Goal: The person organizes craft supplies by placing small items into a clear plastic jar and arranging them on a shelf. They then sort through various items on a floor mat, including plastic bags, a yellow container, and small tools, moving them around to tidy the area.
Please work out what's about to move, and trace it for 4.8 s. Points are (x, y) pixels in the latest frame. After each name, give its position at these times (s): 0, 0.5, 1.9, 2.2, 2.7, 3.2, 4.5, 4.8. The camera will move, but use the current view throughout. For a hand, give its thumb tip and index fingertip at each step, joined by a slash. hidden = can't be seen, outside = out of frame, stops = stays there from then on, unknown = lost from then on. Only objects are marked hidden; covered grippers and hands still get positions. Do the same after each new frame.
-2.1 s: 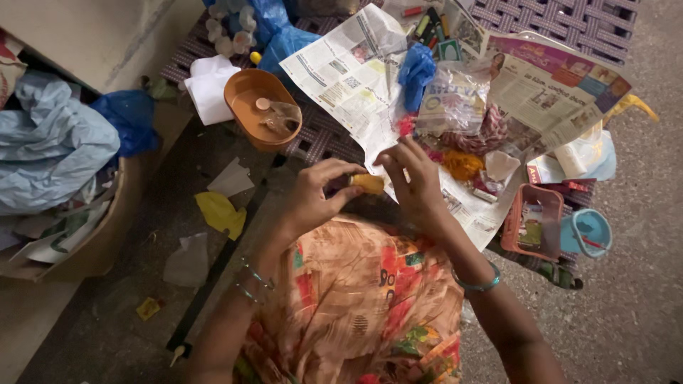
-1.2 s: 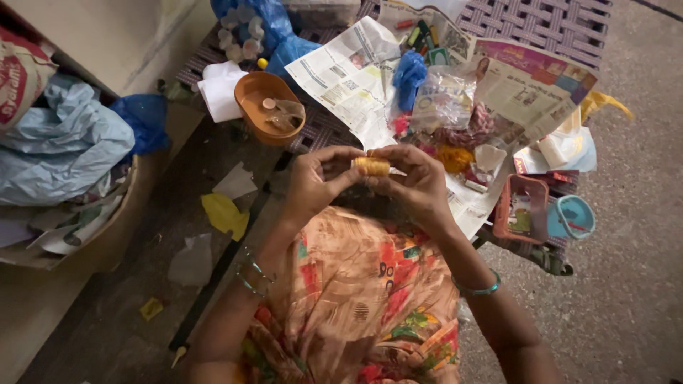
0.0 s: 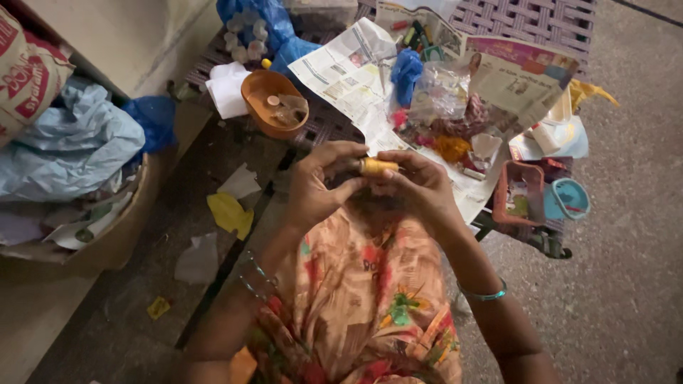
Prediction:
golden yellow thread spool: (379, 167) (356, 102) outside hidden hidden hidden hidden hidden
left hand: (363, 182)/(361, 151) (341, 109)/(340, 94) outside unknown
right hand: (389, 173)/(382, 158) (367, 107)/(357, 91) outside unknown

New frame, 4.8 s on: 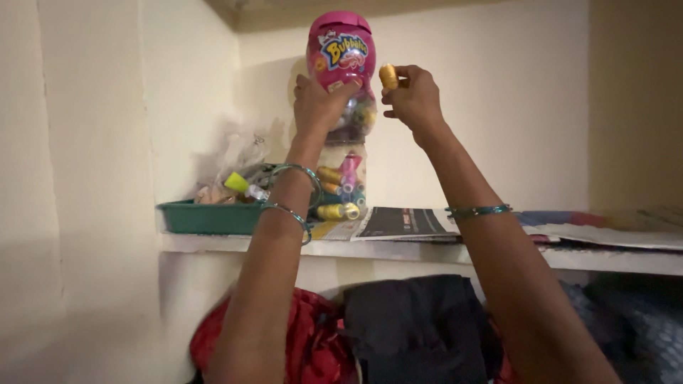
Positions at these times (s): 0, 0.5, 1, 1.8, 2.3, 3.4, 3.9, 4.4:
golden yellow thread spool: (388, 77) (388, 89) (389, 102) (403, 78) (475, 80) (480, 122) (451, 144) (434, 125)
pink Bubbaloo candy jar: (343, 77) (347, 73) (345, 68) (345, 79) (375, 143) (423, 181) (401, 183) (367, 260)
left hand: (358, 85)/(303, 77) (371, 88)/(304, 82) (374, 92)/(326, 85) (379, 82)/(339, 81) (411, 111)/(373, 108) (433, 182)/(391, 153) (418, 197)/(398, 170) (358, 141)/(315, 127)
right hand: (384, 92)/(391, 73) (388, 105)/(392, 86) (390, 119)/(392, 98) (399, 93)/(401, 75) (466, 84)/(460, 87) (475, 120)/(469, 134) (445, 141)/(446, 153) (427, 128)/(439, 121)

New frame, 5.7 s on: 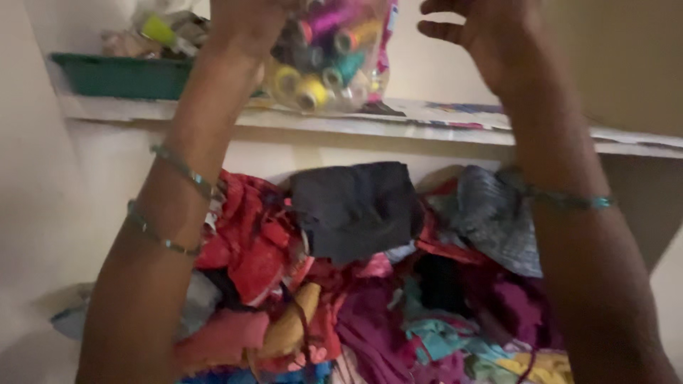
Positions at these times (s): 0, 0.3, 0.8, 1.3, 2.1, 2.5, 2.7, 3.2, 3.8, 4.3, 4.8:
golden yellow thread spool: hidden (498, 58) (532, 147) (552, 170) (573, 179) (557, 173) (564, 198) (606, 143) (556, 172) (517, 195) hidden
clear plastic jar of thread spools: (326, 45) (437, 229) (555, 297) (585, 318) (569, 301) (534, 305) (524, 309) (458, 298) (477, 314) (466, 293) (478, 295)
brown jar lid: hidden (447, 104) (545, 192) (575, 216) (568, 216) (547, 205) (560, 224) (582, 184) (524, 228) (481, 261) (465, 239)
left hand: (333, 19)/outside (426, 176)/(401, 80) (526, 261)/(460, 155) (528, 270)/(489, 171) (489, 315)/(446, 200) (445, 271)/(412, 222) (412, 261)/(426, 246) (375, 272)/(404, 264) (383, 294)/(420, 265) (383, 285)/(416, 264) (391, 287)/(425, 265)
right hand: outside (559, 22)/(498, 57) (490, 211)/(518, 159) (502, 226)/(532, 152) (517, 226)/(539, 162) (510, 202)/(530, 178) (526, 274)/(525, 185) (593, 185)/(545, 139) (507, 255)/(464, 257) (523, 160)/(511, 197) (484, 214)/(460, 207)

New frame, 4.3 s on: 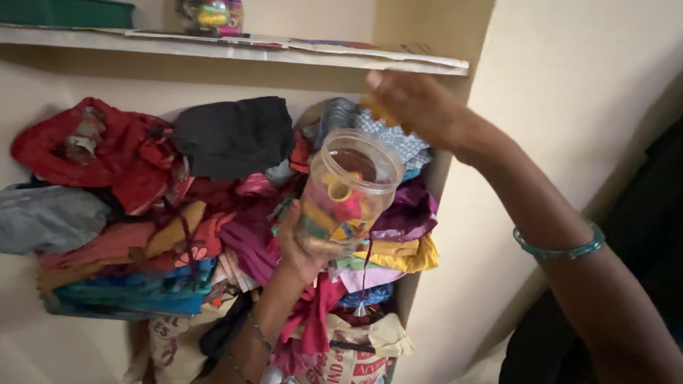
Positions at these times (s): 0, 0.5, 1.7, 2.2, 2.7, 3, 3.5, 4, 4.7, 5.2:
pink Bubbaloo candy jar: (210, 12) (210, 12) (210, 12) (210, 12) (210, 12) (210, 12) (210, 12) (210, 12) (210, 12) outside
clear plastic jar of thread spools: (347, 194) (353, 193) (356, 196) (343, 188) (330, 185) (335, 188) (326, 176) (339, 195) (289, 138) (205, 23)
brown jar lid: (355, 165) (364, 166) (377, 136) (370, 133) (363, 134) (365, 134) (365, 125) (368, 143) (317, 75) hidden
left hand: (292, 201)/(328, 192) (298, 202)/(334, 191) (307, 198)/(334, 196) (319, 206)/(318, 184) (326, 214)/(301, 175) (326, 218)/(316, 188) (350, 214)/(281, 173) (333, 225)/(330, 197) (290, 187)/(245, 150) (213, 43)/(181, 16)
right hand: (378, 76)/(382, 115) (373, 139)/(363, 140) (378, 143)/(356, 110) (362, 147)/(349, 104) (369, 143)/(350, 103) (353, 154)/(329, 111) (354, 112)/(334, 84) (341, 152)/(311, 124) (381, 7)/(342, 7) (222, 3)/outside

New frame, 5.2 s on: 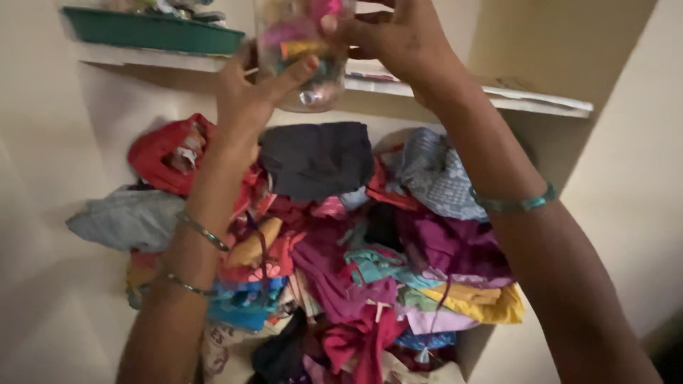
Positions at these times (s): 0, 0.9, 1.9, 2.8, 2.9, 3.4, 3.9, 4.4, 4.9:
pink Bubbaloo candy jar: (316, 24) (306, 2) (312, 5) hidden hidden hidden hidden hidden hidden
clear plastic jar of thread spools: (306, 45) (272, 6) (276, 5) hidden hidden hidden hidden hidden hidden
left hand: (312, 64)/(282, 39) outside (273, 36)/(262, 5) unknown
right hand: (328, 26)/outside (309, 15)/outside (336, 40)/(336, 24) (459, 79)/(465, 70) (475, 122)/(480, 107) outside unknown

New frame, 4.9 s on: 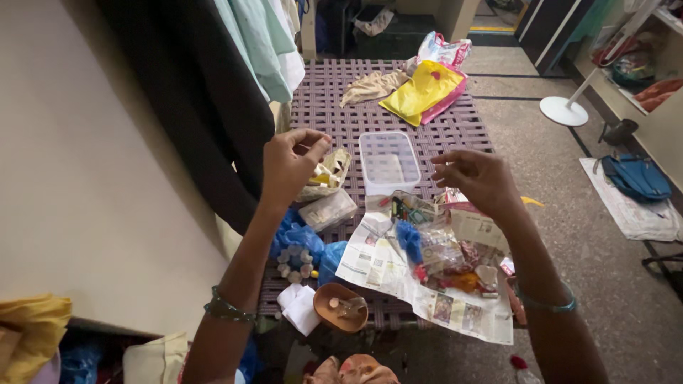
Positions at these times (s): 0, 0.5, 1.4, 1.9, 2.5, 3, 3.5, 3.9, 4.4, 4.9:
left hand: (326, 140)/(327, 138) (336, 145)/(328, 155) (365, 120)/(365, 118) (391, 114)/(390, 113) (392, 145)/(391, 144) (392, 151)/(390, 149) (409, 167)/(406, 166) (407, 173)/(406, 173) (388, 207)/(386, 206) (393, 230)/(391, 229)
right hand: (443, 171)/(438, 162) (450, 178)/(446, 169) (464, 134)/(457, 130) (481, 130)/(474, 126) (468, 170)/(461, 166) (463, 174)/(457, 170) (462, 178)/(456, 177) (455, 186)/(449, 184) (427, 208)/(422, 208) (426, 223)/(422, 220)

